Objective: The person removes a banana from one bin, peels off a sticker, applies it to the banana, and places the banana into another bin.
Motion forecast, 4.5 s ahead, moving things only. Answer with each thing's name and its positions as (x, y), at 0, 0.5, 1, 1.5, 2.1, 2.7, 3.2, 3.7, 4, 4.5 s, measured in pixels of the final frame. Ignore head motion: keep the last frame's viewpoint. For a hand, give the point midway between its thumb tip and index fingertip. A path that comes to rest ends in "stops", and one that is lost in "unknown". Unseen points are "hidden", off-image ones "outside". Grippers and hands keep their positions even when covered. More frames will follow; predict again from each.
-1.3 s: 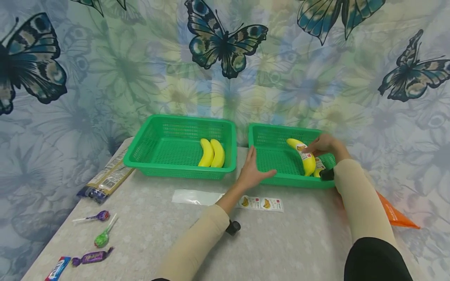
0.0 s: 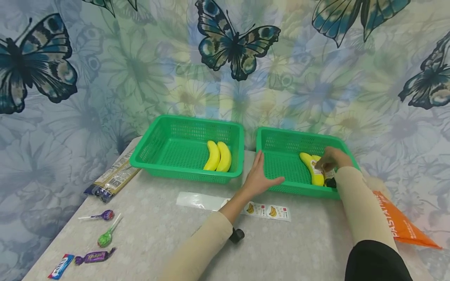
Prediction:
right hand: (313, 164) (311, 161) (311, 162) (309, 154) (299, 153) (279, 156) (265, 156) (256, 158) (247, 156) (223, 146)

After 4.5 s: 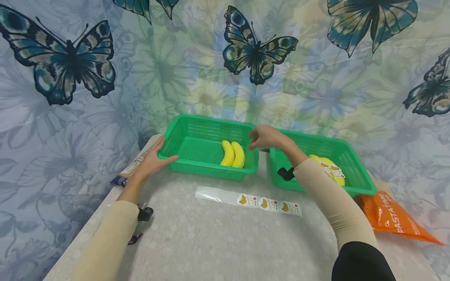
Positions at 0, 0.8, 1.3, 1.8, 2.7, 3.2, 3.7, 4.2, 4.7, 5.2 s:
yellow banana: (229, 154) (229, 154) (229, 154) (227, 156) (225, 156) (225, 153) (229, 147) (240, 144) (258, 146) (269, 179)
right hand: (242, 144) (223, 136) (222, 145) (221, 153) (219, 153) (219, 150) (223, 144) (235, 139) (253, 145) (262, 171)

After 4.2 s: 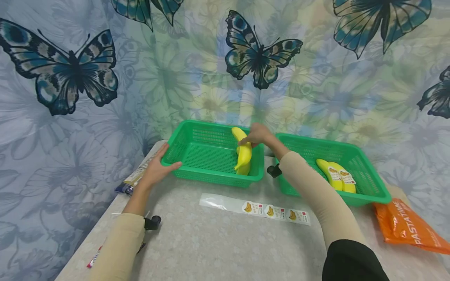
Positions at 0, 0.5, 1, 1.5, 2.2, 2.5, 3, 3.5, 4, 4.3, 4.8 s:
yellow banana: (245, 148) (264, 150) (276, 185) (278, 234) (277, 251) stops
right hand: (240, 143) (258, 149) (268, 176) (269, 221) (269, 240) stops

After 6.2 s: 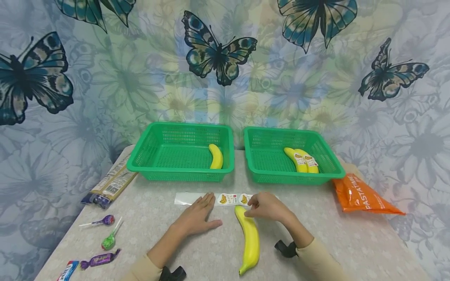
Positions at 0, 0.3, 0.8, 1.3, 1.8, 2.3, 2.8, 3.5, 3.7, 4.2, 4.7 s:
white sticker with banana picture: (227, 199) (227, 199) (227, 199) (227, 199) (225, 199) (227, 198) (234, 197) (243, 194) (244, 194) (247, 193) (248, 195)
left hand: (212, 208) (211, 207) (211, 208) (211, 208) (211, 209) (211, 208) (212, 207) (214, 204) (220, 207) (238, 225) unknown
right hand: (240, 211) (229, 200) (221, 199) (219, 200) (219, 197) (222, 196) (228, 193) (237, 188) (239, 187) (241, 186) (243, 189)

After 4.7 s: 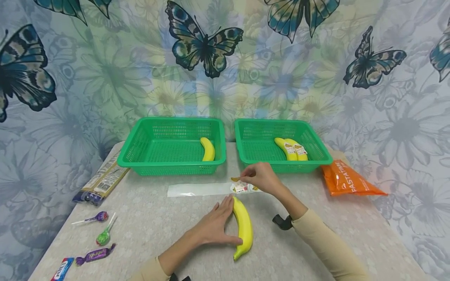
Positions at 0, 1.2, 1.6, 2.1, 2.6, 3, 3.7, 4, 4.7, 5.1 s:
white sticker with banana picture: (239, 185) (243, 218) stops
right hand: (234, 179) (239, 212) stops

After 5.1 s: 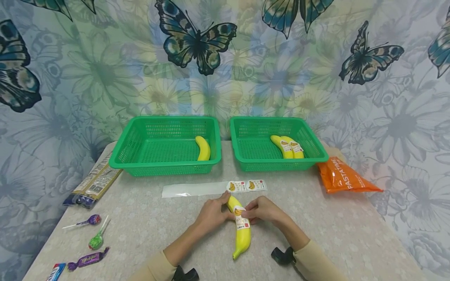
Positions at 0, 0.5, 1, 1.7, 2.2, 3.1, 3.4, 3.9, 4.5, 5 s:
yellow banana: (243, 226) (242, 225) (243, 225) (244, 225) (244, 226) (246, 223) (254, 216) (273, 192) (277, 148) (274, 135)
white sticker with banana picture: (241, 219) (242, 218) (242, 218) (243, 218) (243, 218) (244, 216) (252, 209) (271, 185) (276, 143) (273, 131)
left hand: (228, 203) (228, 203) (231, 184) (240, 145) (243, 142) (242, 145) stops
right hand: (237, 214) (236, 214) (236, 214) (237, 216) (237, 216) (239, 214) (247, 207) (264, 181) (270, 141) (268, 129)

